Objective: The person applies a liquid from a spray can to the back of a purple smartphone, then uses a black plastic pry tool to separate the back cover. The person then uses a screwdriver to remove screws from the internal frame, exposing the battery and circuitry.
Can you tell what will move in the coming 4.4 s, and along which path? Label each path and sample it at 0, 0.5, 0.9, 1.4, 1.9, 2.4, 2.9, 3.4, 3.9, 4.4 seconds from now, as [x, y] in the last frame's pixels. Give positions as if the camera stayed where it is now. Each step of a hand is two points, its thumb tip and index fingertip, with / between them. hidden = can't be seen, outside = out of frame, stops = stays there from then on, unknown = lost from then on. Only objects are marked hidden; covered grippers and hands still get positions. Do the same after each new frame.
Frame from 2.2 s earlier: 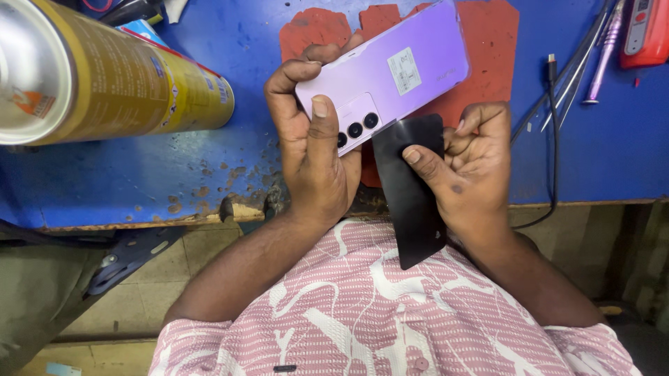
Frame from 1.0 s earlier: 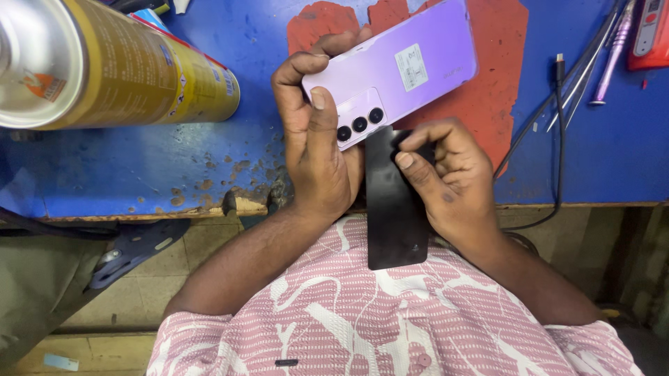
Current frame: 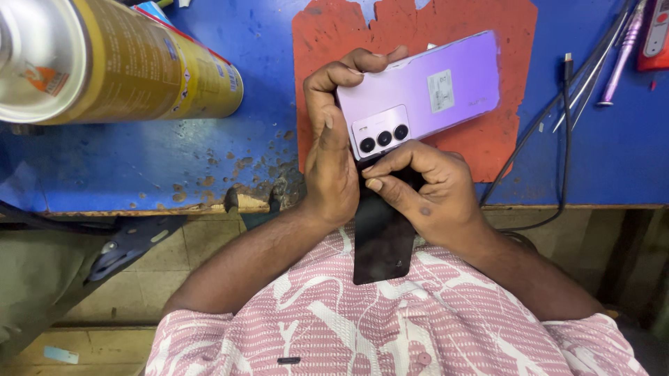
smartphone body: [417, 94] [412, 94] [411, 103] [359, 116] [353, 104] [387, 141] [394, 170] [401, 197] [409, 202] [405, 197]
purple phone back cover: [417, 93] [412, 93] [411, 102] [359, 115] [353, 103] [387, 140] [394, 170] [401, 197] [409, 203] [405, 197]
black plastic pry card: [385, 217] [387, 218] [559, 156] [504, 173] [489, 184] [465, 181] [470, 195] [469, 198] [471, 193] [494, 185]
left hand: [325, 119]/[357, 89] [336, 127]/[356, 89] [370, 117]/[339, 61] [317, 81]/[314, 46] [229, 71]/[301, 40] [289, 81]/[366, 76] [324, 106]/[396, 110] [353, 134]/[414, 142] [372, 149]/[412, 152] [360, 145]/[411, 143]
right hand: [376, 183]/[377, 177] [379, 191]/[376, 185] [562, 150]/[604, 120] [507, 153]/[528, 128] [485, 166]/[499, 137] [458, 170]/[451, 149] [454, 178]/[443, 171] [452, 187]/[461, 190] [464, 178]/[457, 180] [493, 163]/[485, 160]

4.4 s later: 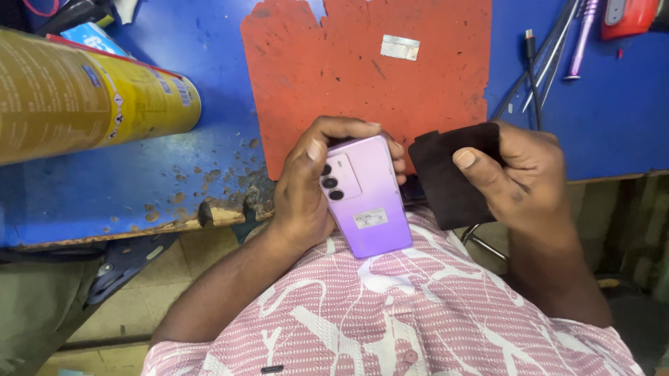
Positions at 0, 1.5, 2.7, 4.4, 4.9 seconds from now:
smartphone body: [367, 196] [322, 149] [341, 157] [331, 167] [313, 149]
purple phone back cover: [367, 196] [339, 119] [357, 116] [409, 80] hidden
black plastic pry card: [458, 175] [486, 111] stops
left hand: [311, 148]/[370, 139] [212, 83]/[289, 37] [213, 66]/[314, 46] [225, 86]/[345, 55] [207, 89]/[301, 43]
right hand: [459, 151]/[453, 148] [368, 176]/[359, 115] [395, 142]/[403, 126] [472, 70]/[484, 44] unknown

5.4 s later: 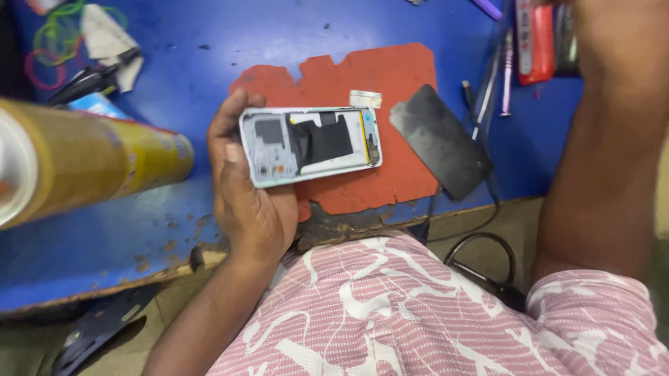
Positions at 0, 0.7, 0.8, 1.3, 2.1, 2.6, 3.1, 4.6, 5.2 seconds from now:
smartphone body: [310, 145] [324, 158] [318, 163] [311, 178] [320, 180] stops
purple precision screwdriver: [507, 71] [540, 84] [559, 90] [429, 129] [406, 137] [392, 123] hidden [379, 129] [385, 123]
thin white strip: hidden hidden hidden hidden hidden [271, 99] [270, 113] stops
left hand: [221, 154]/[238, 109] [303, 212]/[276, 140] [296, 216]/[269, 148] [283, 225]/[259, 156] [328, 164]/[330, 160] [291, 130]/[286, 115] [353, 210]/[333, 138] [353, 154]/[347, 131] [357, 154]/[349, 133]
right hand: outside [548, 111]/[558, 90] [561, 112]/[581, 90] [431, 131]/[466, 110] [405, 132]/[448, 106] [384, 131]/[407, 100] [359, 142]/[355, 132] [387, 125]/[369, 116] [383, 118]/[373, 103]

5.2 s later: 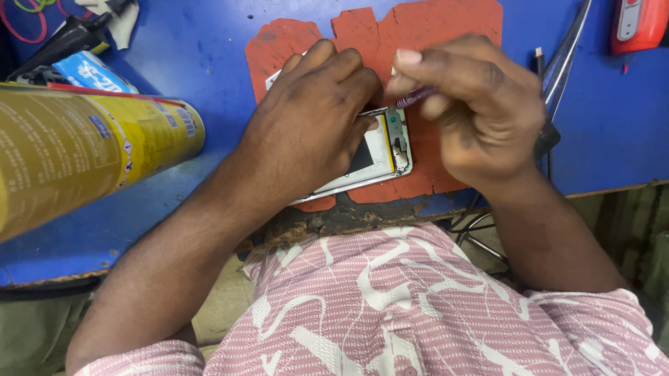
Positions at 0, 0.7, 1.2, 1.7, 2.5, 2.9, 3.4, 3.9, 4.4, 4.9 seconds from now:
purple precision screwdriver: [418, 96] [451, 102] [439, 115] [427, 119] [409, 124] [415, 121] [436, 125] [439, 120] [441, 122] [441, 138]
left hand: [377, 128]/[370, 102] [386, 119]/[386, 101] [343, 86]/[349, 79] [330, 76]/[344, 71] [362, 138]/[383, 96] [366, 138]/[384, 99] [369, 144]/[384, 107] [373, 116]/[375, 104] [374, 118]/[377, 105] [348, 84]/[350, 81]
right hand: [415, 87]/[406, 69] [446, 94]/[466, 62] [422, 108]/[437, 80] [425, 120]/[399, 124] [426, 126]/[409, 110] [422, 113]/[413, 99] [433, 116]/[435, 96] [433, 107]/[444, 83] [433, 116]/[449, 84] [425, 135]/[442, 105]

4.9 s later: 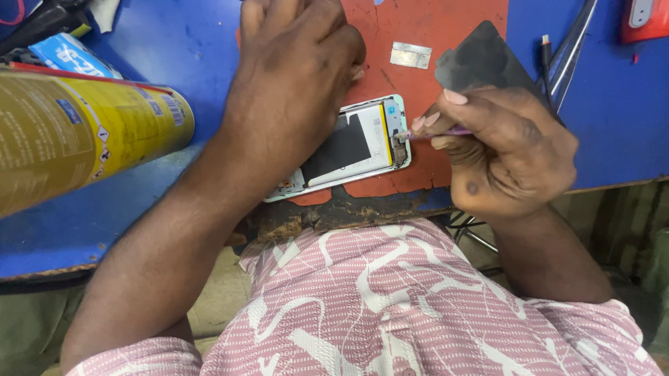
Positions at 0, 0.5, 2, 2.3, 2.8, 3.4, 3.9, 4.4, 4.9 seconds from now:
purple precision screwdriver: [450, 132] [405, 137] [403, 132] [423, 134] [458, 138] [419, 146] [415, 140] [411, 134] [439, 138]
left hand: [350, 71]/[352, 68] [349, 68]/[350, 64] [372, 142]/[387, 96] [366, 142]/[386, 104] [371, 112]/[371, 96] [324, 63]/[331, 59] [340, 86]/[358, 75] [382, 139]/[389, 119] [384, 138]/[388, 122]
right hand: [432, 128]/[453, 96] [396, 154]/[415, 128] [424, 126]/[406, 123] [415, 129]/[407, 124] [444, 129]/[470, 107] [412, 148]/[418, 148] [445, 136]/[422, 140] [436, 145]/[427, 125] [443, 125]/[427, 121]

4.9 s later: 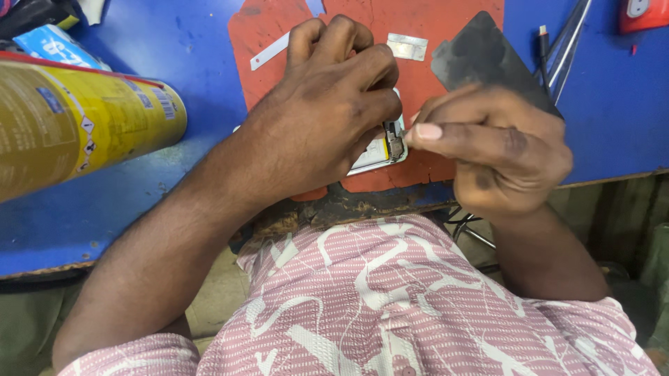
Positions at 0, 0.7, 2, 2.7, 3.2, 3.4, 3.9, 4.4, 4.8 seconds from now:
purple precision screwdriver: [438, 132] [479, 138] [413, 97] [413, 97] [412, 97] [412, 97] hidden hidden hidden
left hand: [382, 134]/[386, 116] [366, 101]/[367, 89] [358, 101]/[365, 93] [358, 105]/[366, 99] [377, 114]/[373, 94] [378, 117]/[373, 93] stops
right hand: [442, 120]/[426, 115] [475, 129]/[516, 101] [460, 76]/[455, 85] [440, 81]/[421, 75] [426, 77]/[417, 75] [427, 88]/[419, 72] [431, 78]/[425, 69] [423, 97]/[432, 59] [434, 78]/[430, 61]

